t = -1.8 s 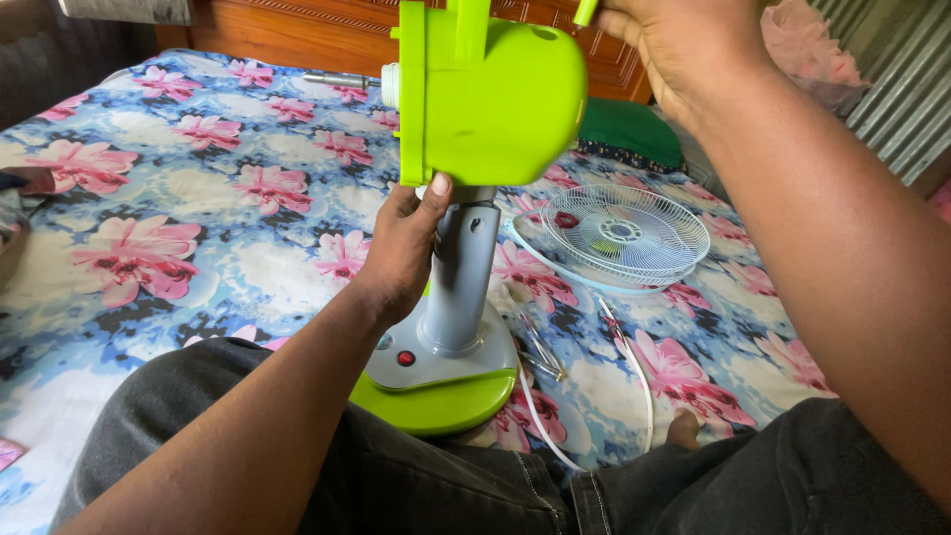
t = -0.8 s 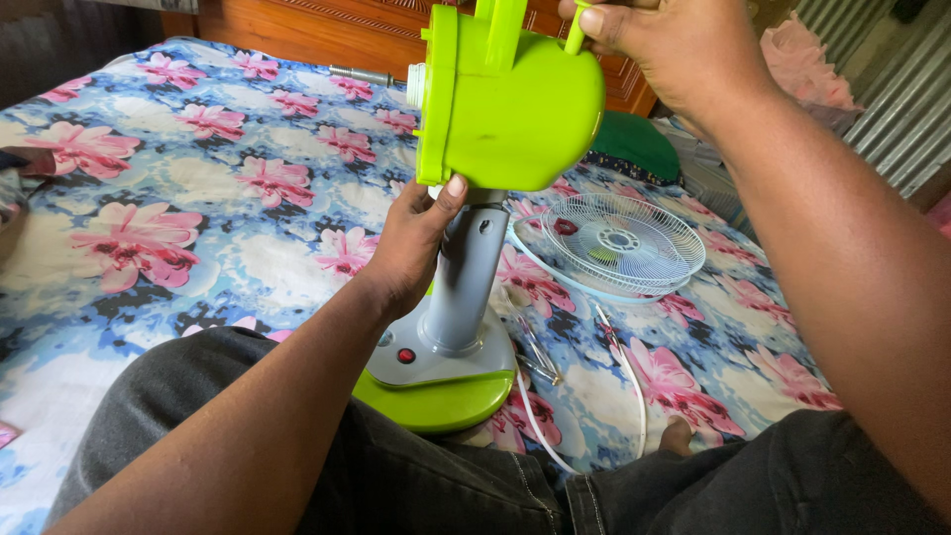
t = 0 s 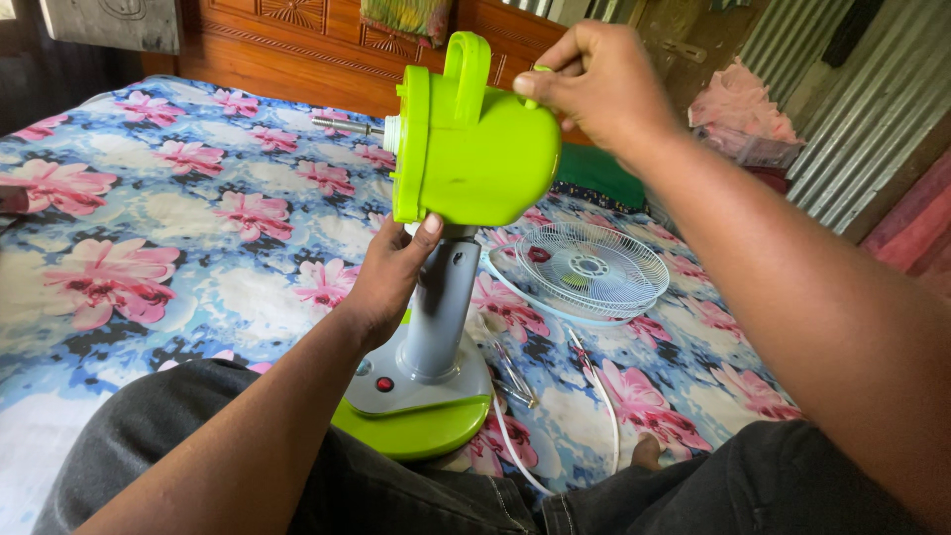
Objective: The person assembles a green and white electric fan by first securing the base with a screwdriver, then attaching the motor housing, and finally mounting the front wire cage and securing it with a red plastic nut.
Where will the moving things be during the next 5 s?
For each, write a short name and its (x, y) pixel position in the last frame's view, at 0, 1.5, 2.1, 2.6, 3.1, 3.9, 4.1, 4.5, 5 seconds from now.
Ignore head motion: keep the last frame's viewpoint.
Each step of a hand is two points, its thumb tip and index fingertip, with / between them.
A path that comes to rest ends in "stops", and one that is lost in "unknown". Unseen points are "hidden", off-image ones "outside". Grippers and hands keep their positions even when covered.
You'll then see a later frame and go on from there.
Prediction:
left hand: (435, 218)/(439, 210) (428, 218)/(434, 211) (430, 219)/(436, 211) (441, 222)/(429, 210) (451, 215)/(436, 199) stops
right hand: (525, 85)/(541, 73) (521, 82)/(529, 70) (534, 84)/(531, 55) (534, 84)/(525, 58) (520, 90)/(520, 59) (523, 87)/(518, 58) (512, 85)/(520, 56) (503, 79)/(520, 47) (524, 87)/(527, 58)

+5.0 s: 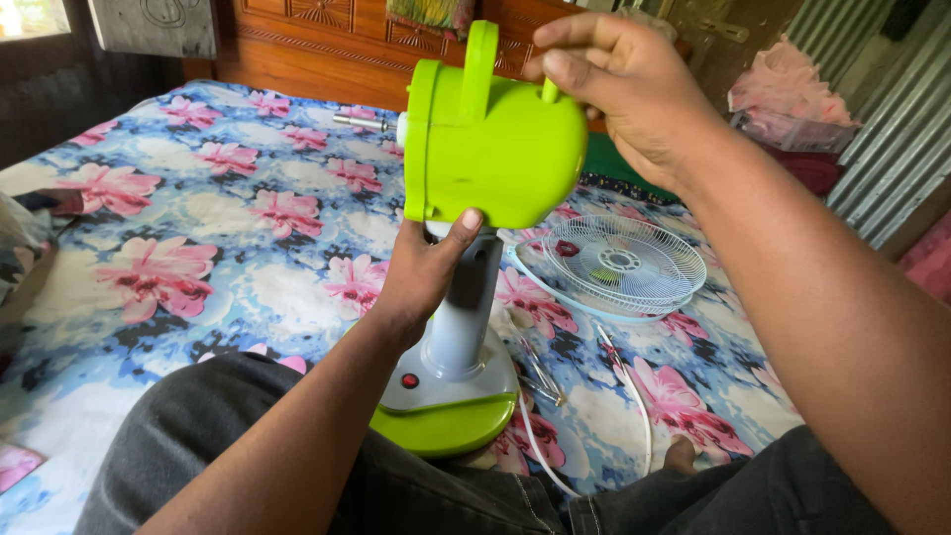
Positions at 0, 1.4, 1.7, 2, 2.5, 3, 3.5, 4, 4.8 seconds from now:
green and white fan body: (471, 256) (471, 255) (471, 255) (469, 253) (469, 254) (470, 253) (471, 252) (470, 254) (419, 219)
left hand: (476, 213)/(464, 192) (486, 218)/(464, 192) (486, 217)/(459, 188) (483, 216)/(457, 186) (482, 215)/(456, 187) (481, 216)/(455, 188) (480, 215)/(453, 187) (487, 243)/(457, 206) (444, 226)/(402, 189)
right hand: (548, 79)/(552, 49) (549, 77)/(543, 52) (543, 74)/(552, 48) (548, 73)/(540, 45) (543, 75)/(542, 33) (546, 73)/(544, 41) (554, 73)/(550, 36) (588, 55)/(589, 36) (548, 378)/(556, 363)

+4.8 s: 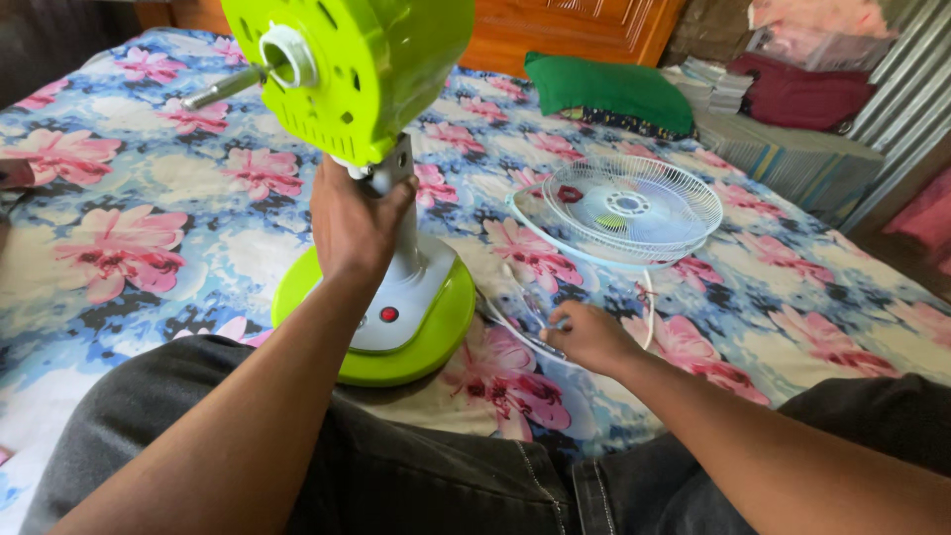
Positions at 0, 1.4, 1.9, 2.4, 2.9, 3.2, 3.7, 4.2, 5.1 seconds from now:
green and white fan body: (386, 178) (398, 178) (394, 184) (397, 180) (391, 186) (372, 172) (368, 165) (368, 167) (365, 179)
white wire fan cage: (629, 204) (629, 204) (629, 204) (629, 204) (629, 204) (629, 204) (629, 204) (624, 201) (602, 204)
red plastic nut: (568, 193) (568, 193) (568, 193) (568, 193) (568, 193) (568, 193) (568, 193) (568, 193) (505, 218)
bunch of metal screwdrivers: (541, 318) (607, 265) (629, 323) (602, 76) (589, 299) (572, 328) (549, 338) stops
white power cord: (565, 358) (598, 342) (596, 326) (545, 132) (478, 189) stops
left hand: (416, 185)/(363, 144) (430, 181)/(377, 147) (430, 193)/(386, 156) (434, 189)/(389, 153) (423, 216)/(379, 166) (399, 203)/(355, 152) (400, 199)/(356, 159) (399, 198)/(360, 161) (426, 267)/(419, 281)
right hand: (546, 341)/(555, 324) (599, 289)/(603, 301) (637, 310)/(639, 306) (591, 93)/(595, 89) (590, 314)/(603, 324) (562, 336)/(580, 337) (666, 243)/(679, 232) (678, 235)/(683, 245) (733, 239)/(719, 251)

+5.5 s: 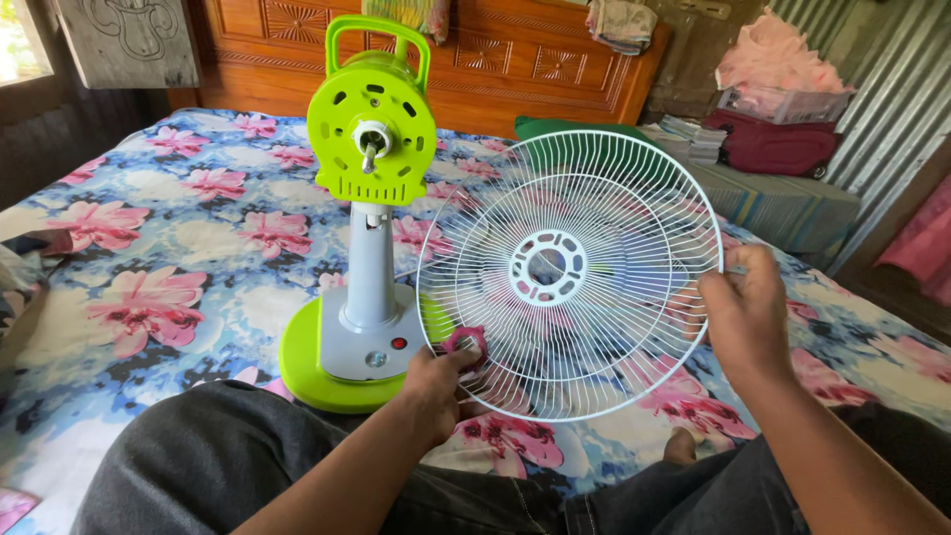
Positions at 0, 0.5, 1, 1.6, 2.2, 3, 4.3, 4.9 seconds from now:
white wire fan cage: (548, 267) (557, 298) (573, 287) (508, 355) (501, 345) stops
red plastic nut: (465, 346) (460, 347) (486, 336) (419, 373) (425, 351) stops
left hand: (470, 341)/(474, 345) (450, 340)/(458, 346) (463, 337)/(461, 349) (412, 377)/(413, 362) (289, 208)/(280, 206) (353, 75)/(353, 87) (355, 58)/(401, 97) (317, 87)/(344, 116)
right hand: (708, 277)/(713, 269) (690, 311)/(686, 302) (718, 293)/(716, 282) (620, 370)/(614, 372) (518, 231)/(529, 218) (427, 98)/(408, 111) (416, 76)/(400, 116) (462, 135)/(454, 154)

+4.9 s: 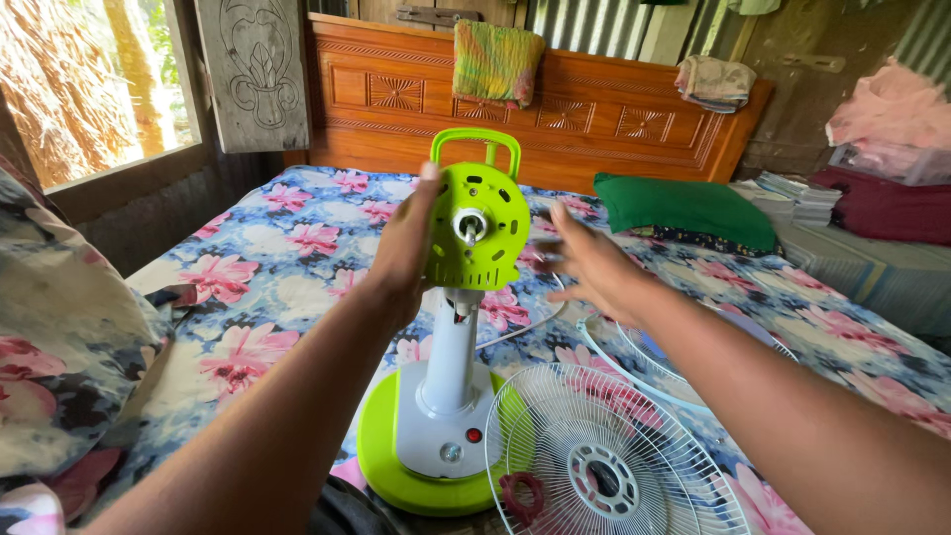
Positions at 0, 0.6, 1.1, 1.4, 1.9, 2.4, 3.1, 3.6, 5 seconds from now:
white wire fan cage: (602, 480) (602, 474) (642, 414) (629, 311) (499, 203) (472, 224) (464, 228) (466, 232) (471, 213)
red plastic nut: (522, 495) (519, 489) (516, 433) (441, 326) hidden (78, 150) (232, 183) (245, 187) (243, 174)
left hand: (422, 178)/(442, 198) (523, 489)/(494, 475) (508, 430)/(475, 387) (417, 323)/(403, 302) (289, 140)/(300, 115) (183, 156)/(224, 152) (271, 175)/(296, 181) (277, 176)/(299, 184) (282, 153)/(309, 160)
right hand: (563, 218)/(548, 229) (692, 449)/(702, 460) (760, 381)/(751, 392) (775, 287)/(746, 285) (685, 205)/(662, 201) (661, 241)/(641, 239) (632, 256)/(618, 252) (628, 262)/(613, 258) (634, 243)/(620, 236)

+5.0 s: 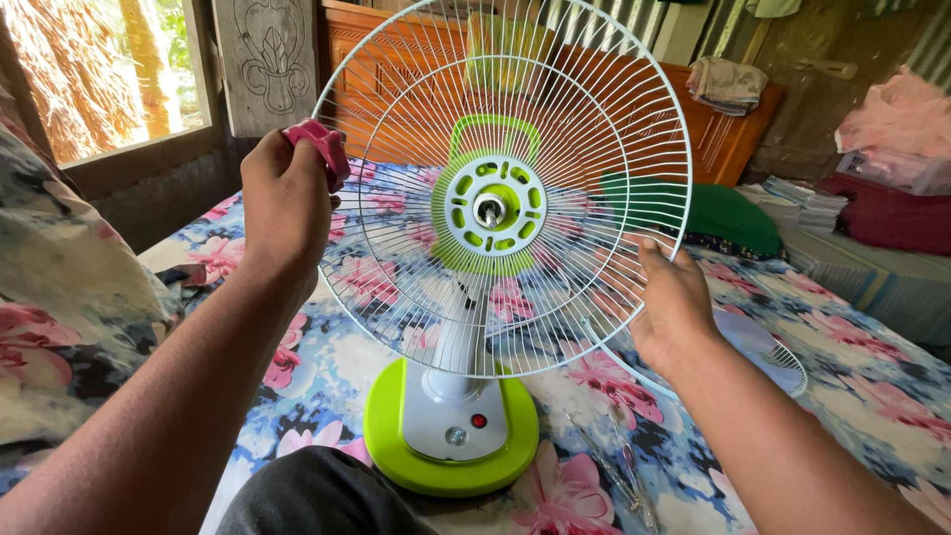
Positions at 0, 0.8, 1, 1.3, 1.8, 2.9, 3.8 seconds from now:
white wire fan cage: (495, 205) (478, 201) (482, 203) (481, 205) (474, 202) (483, 212) (482, 211)
red plastic nut: (318, 152) (305, 133) (307, 152) (295, 150) (296, 154) (309, 167) (522, 268)
left hand: (309, 142)/(334, 149) (298, 127)/(321, 136) (299, 140)/(322, 146) (287, 137)/(313, 141) (293, 138)/(312, 145) (300, 159)/(317, 169) (504, 276)/(499, 269)
right hand: (645, 243)/(631, 237) (628, 247)/(610, 244) (633, 242)/(616, 239) (636, 245)/(620, 240) (633, 236)/(619, 231) (616, 267)/(618, 260) (537, 275)/(523, 270)

